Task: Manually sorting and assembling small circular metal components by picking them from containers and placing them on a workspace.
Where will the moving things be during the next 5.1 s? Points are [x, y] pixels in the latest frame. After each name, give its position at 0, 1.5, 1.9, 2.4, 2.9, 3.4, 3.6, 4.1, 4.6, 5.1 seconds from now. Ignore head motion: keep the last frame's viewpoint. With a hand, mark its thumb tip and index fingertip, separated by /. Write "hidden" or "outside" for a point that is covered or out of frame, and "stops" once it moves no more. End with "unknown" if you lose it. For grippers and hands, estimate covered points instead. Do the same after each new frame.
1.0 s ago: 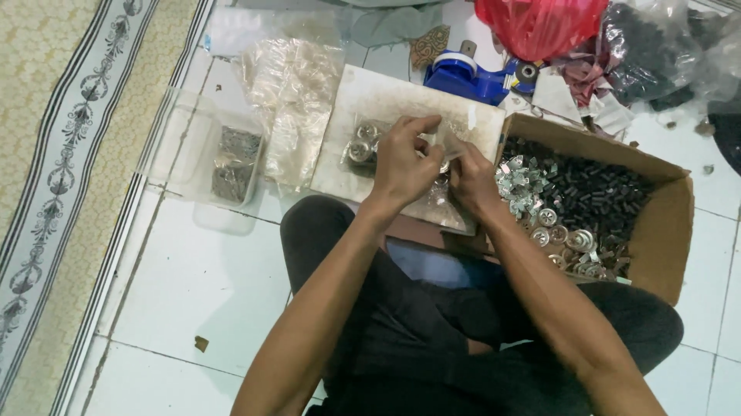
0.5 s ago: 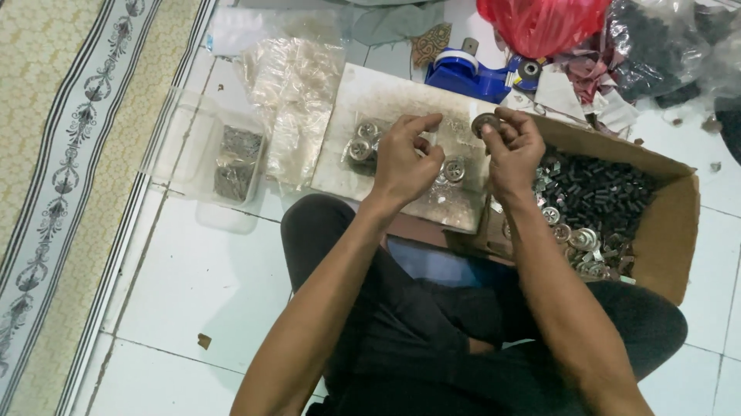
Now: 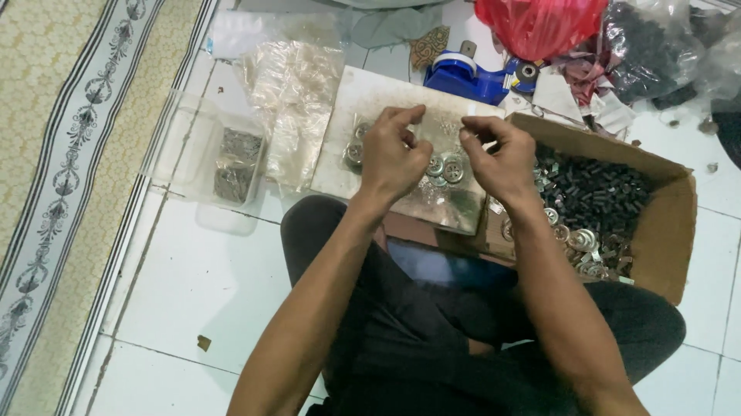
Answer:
small clear plastic bag: [426, 129] [428, 135] [421, 130] [403, 112] [412, 118] [416, 123] [408, 121] [414, 127] [424, 137] [426, 139]
round metal disc: [486, 141] [431, 130] hidden hidden hidden hidden hidden hidden hidden hidden
round metal disc: [434, 165] [434, 165] [434, 165] [434, 165] [419, 155] [425, 151] [438, 162] [443, 169] [453, 169] [441, 137]
round metal disc: [453, 171] [453, 171] [453, 171] [453, 171] [453, 171] [453, 171] [453, 171] [439, 175] [453, 175] [473, 136]
left hand: [419, 147]/[423, 109] [430, 148]/[435, 110] [426, 140]/[422, 100] [398, 122]/[393, 85] [400, 127]/[394, 92] [401, 135]/[399, 94] [403, 138]/[403, 97] [411, 145]/[412, 106] [424, 152]/[426, 115] [425, 155]/[427, 117]
right hand: [466, 135]/[466, 122] [437, 142]/[434, 126] [438, 137]/[428, 126] [439, 168]/[428, 145] [423, 175]/[415, 162] [415, 168]/[416, 155] [437, 173]/[440, 145] [437, 184]/[435, 162] [444, 185]/[449, 164] [449, 148]/[444, 125]

